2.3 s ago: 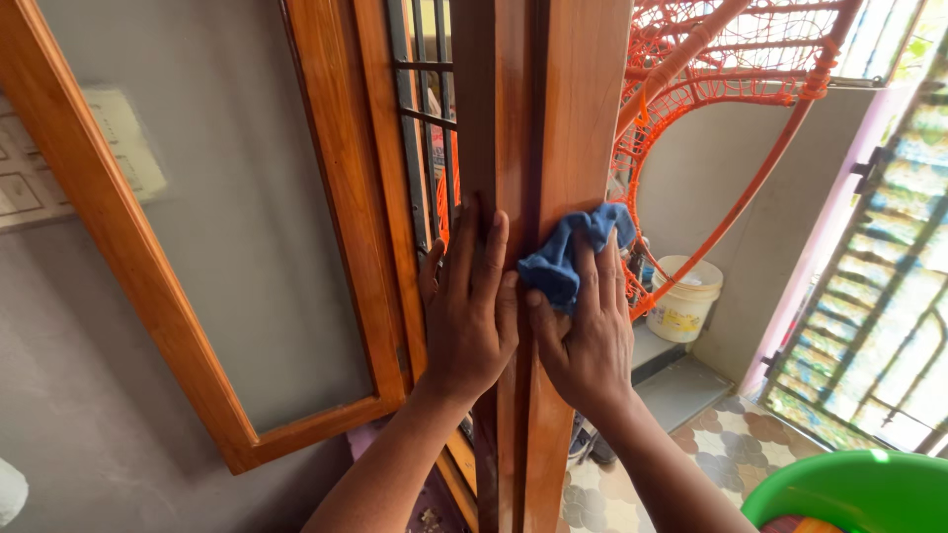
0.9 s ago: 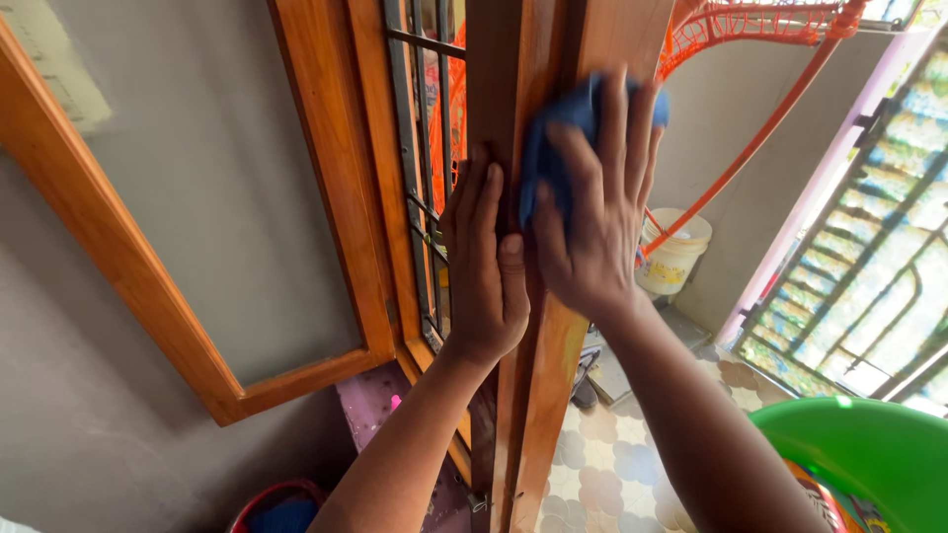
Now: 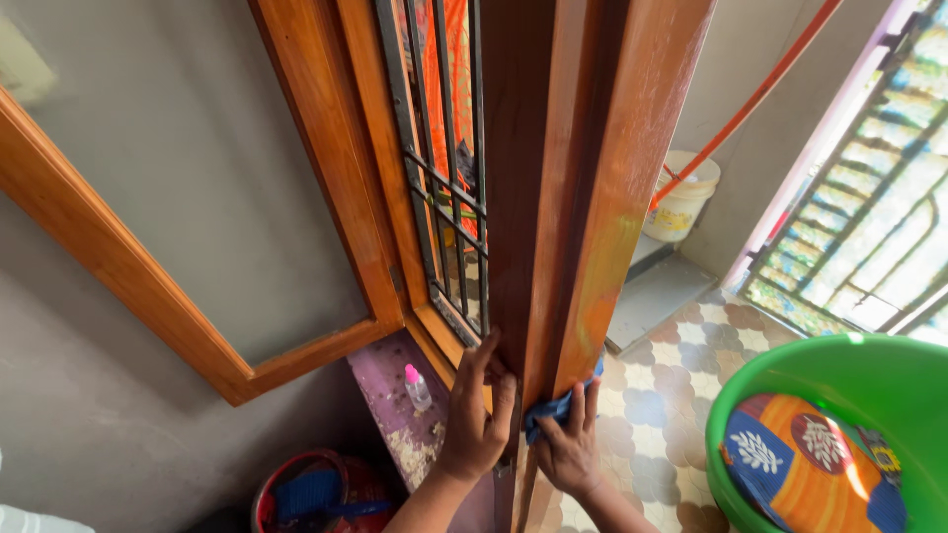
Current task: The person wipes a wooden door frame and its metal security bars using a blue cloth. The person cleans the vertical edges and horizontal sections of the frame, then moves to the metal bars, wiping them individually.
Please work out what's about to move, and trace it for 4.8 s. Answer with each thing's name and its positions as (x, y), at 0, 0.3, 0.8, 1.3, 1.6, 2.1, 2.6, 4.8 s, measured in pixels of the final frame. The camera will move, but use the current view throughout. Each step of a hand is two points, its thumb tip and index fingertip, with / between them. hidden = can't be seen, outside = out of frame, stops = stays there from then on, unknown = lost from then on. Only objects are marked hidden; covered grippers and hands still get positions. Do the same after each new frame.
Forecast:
blue cloth: (557, 407) (568, 310) (558, 345) (530, 455) (537, 441) (591, 337) (563, 432) (634, 166)
left hand: (509, 376)/(495, 328) (496, 372)/(491, 327) (490, 397)/(494, 357) (488, 409)/(491, 380) (492, 397)/(496, 375) (521, 387)/(496, 341) (511, 369)/(496, 334) (663, 258)/(664, 246)
right hand: (543, 433)/(536, 410) (546, 341)/(553, 301) (513, 362)/(542, 327) (504, 475)/(538, 442) (514, 463)/(542, 424) (559, 360)/(608, 318) (538, 447)/(570, 417) (660, 177)/(625, 151)

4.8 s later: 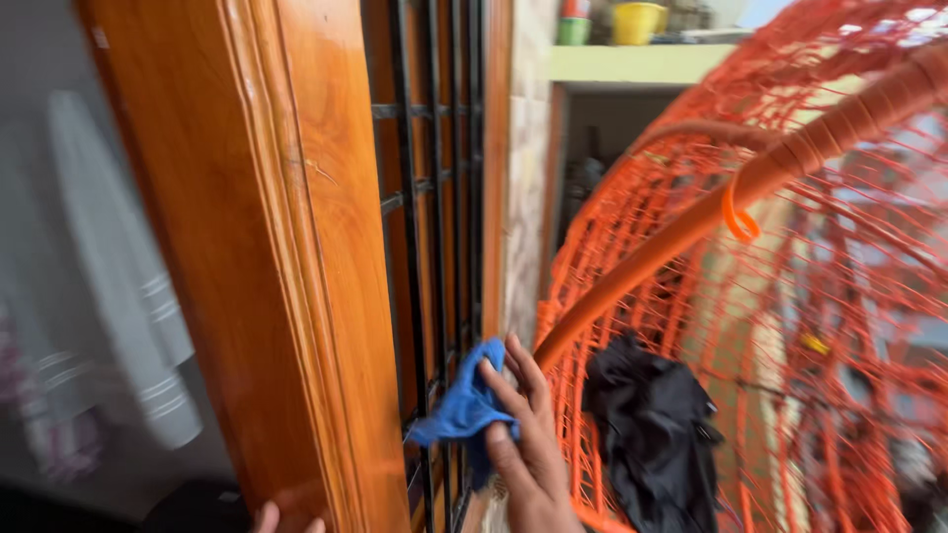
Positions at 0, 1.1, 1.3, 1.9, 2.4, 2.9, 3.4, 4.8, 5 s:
blue cloth: (468, 406) outside outside outside outside outside (535, 119) outside outside
left hand: (328, 498)/(277, 457) (347, 130)/outside (343, 99)/outside outside outside outside outside outside outside
right hand: (490, 441)/(482, 386) outside outside outside outside outside (508, 144)/(509, 86) outside outside

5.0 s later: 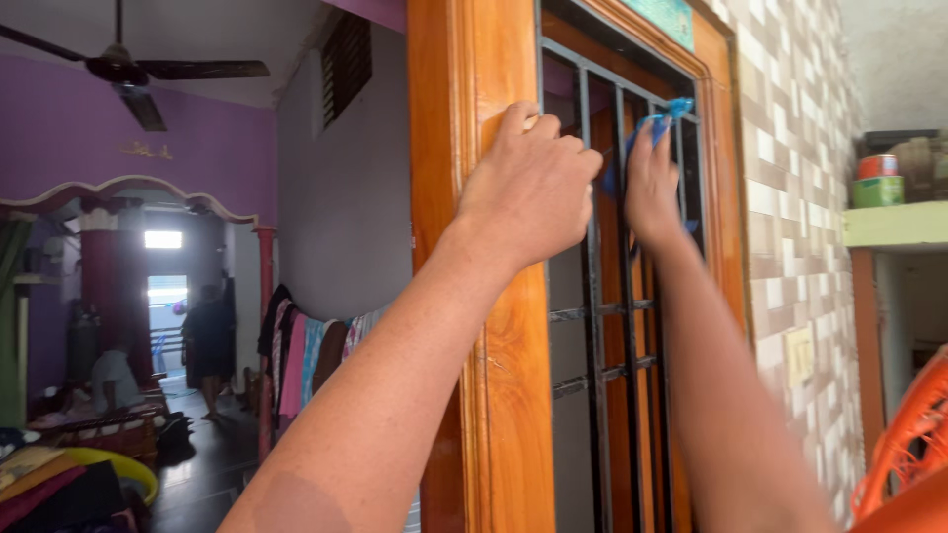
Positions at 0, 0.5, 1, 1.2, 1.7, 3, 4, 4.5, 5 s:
blue cloth: (640, 144) (730, 141) (659, 160) (656, 240) (710, 173) (684, 261) (556, 183) (530, 403) (592, 219)
left hand: (579, 184)/(569, 180) (569, 224)/(554, 215) (566, 274)/(553, 255) (563, 268)/(547, 249) (575, 271)/(561, 261) (565, 122)/(555, 76) unknown
right hand: (641, 146)/(651, 118) (721, 138)/(737, 117) (665, 185)/(660, 149) (666, 241)/(663, 210) (696, 188)/(688, 149) (696, 278)/(686, 248) (544, 202)/(526, 198) (558, 420)/(549, 365) (578, 235)/(586, 225)

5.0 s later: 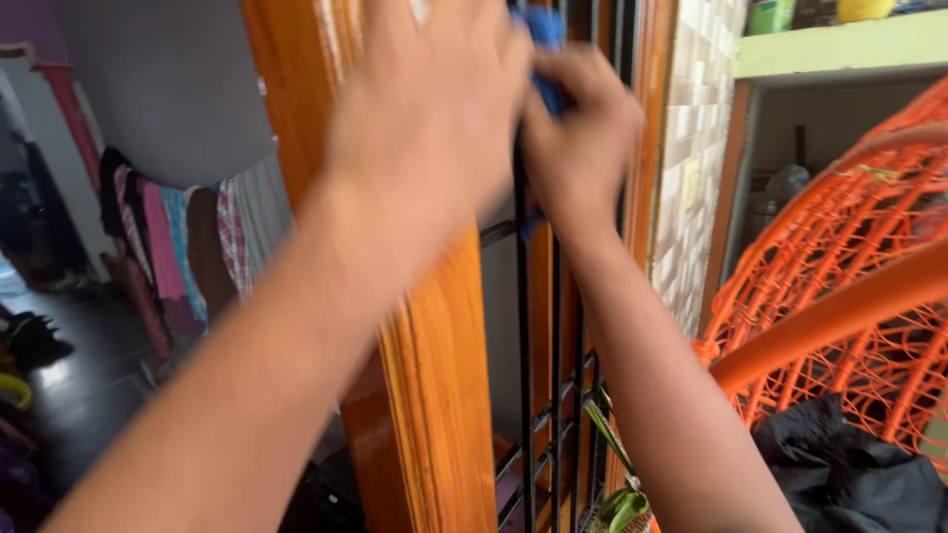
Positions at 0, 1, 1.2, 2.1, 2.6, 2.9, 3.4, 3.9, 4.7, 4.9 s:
blue cloth: (542, 52) hidden hidden (556, 421) (602, 15) (614, 8) (605, 171) (588, 375) (628, 76) (629, 89)
left hand: (478, 92)/(470, 57) (494, 230)/(482, 166) (507, 232)/(483, 162) (498, 280)/(493, 190) (517, 273)/(501, 220) (524, 282)/(511, 228) (509, 296)/(501, 218) (484, 319)/(490, 233) (522, 274)/(507, 228) (515, 283)/(501, 233)

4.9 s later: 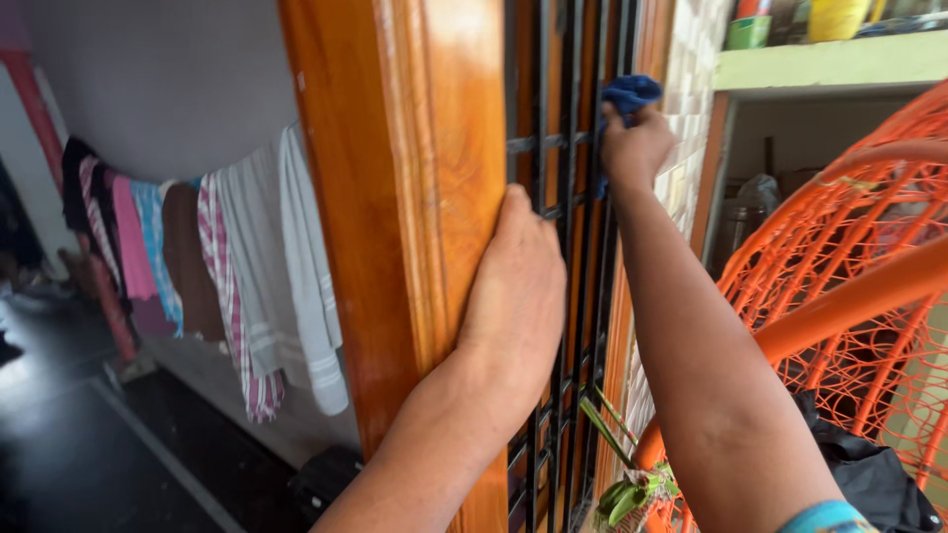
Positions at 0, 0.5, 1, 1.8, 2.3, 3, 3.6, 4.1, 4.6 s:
blue cloth: (630, 98) (620, 206) (602, 359) (535, 245) (553, 299) (568, 238) (589, 231) (603, 214) (613, 223)
left hand: (539, 283)/(523, 234) (525, 294)/(516, 233) (526, 296)/(518, 227) (524, 305)/(527, 238) (523, 341)/(544, 259) (524, 352)/(540, 268) (567, 279)/(537, 255) (571, 291)/(527, 258) (571, 289)/(526, 266)
right hand: (610, 108)/(621, 109) (606, 208)/(619, 199) (596, 362)/(604, 350) (543, 273)/(536, 227) (584, 296)/(561, 254) (579, 280)/(576, 223) (606, 255)/(591, 227) (611, 232)/(596, 222) (625, 239)/(610, 220)

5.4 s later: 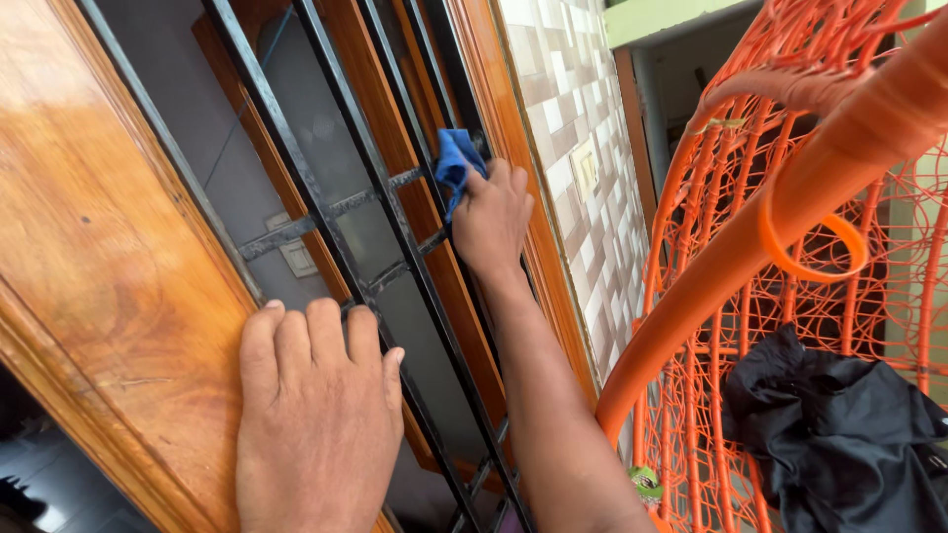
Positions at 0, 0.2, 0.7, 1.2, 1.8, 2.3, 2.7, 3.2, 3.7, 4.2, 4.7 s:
blue cloth: (458, 163) (458, 164) (414, 169) (417, 164) (349, 177) (253, 222) (252, 225) (477, 133) (481, 203) (536, 356) (465, 264)
left hand: (397, 346)/(336, 346) (396, 345)/(339, 343) (388, 346)/(335, 332) (394, 350)/(336, 334) (390, 352)/(335, 337) (386, 367)/(333, 334) (389, 368)/(335, 351) (406, 360)/(342, 327) (409, 357)/(351, 330) (415, 353)/(358, 322) (414, 358)/(353, 331)
right hand: (471, 188)/(456, 178) (467, 187)/(456, 177) (433, 191)/(405, 150) (419, 184)/(418, 174) (358, 209)/(354, 186) (293, 227)/(268, 195) (282, 245)/(278, 215) (484, 152)/(490, 140) (484, 222)/(489, 209) (531, 360)/(533, 348) (471, 286)/(472, 253)

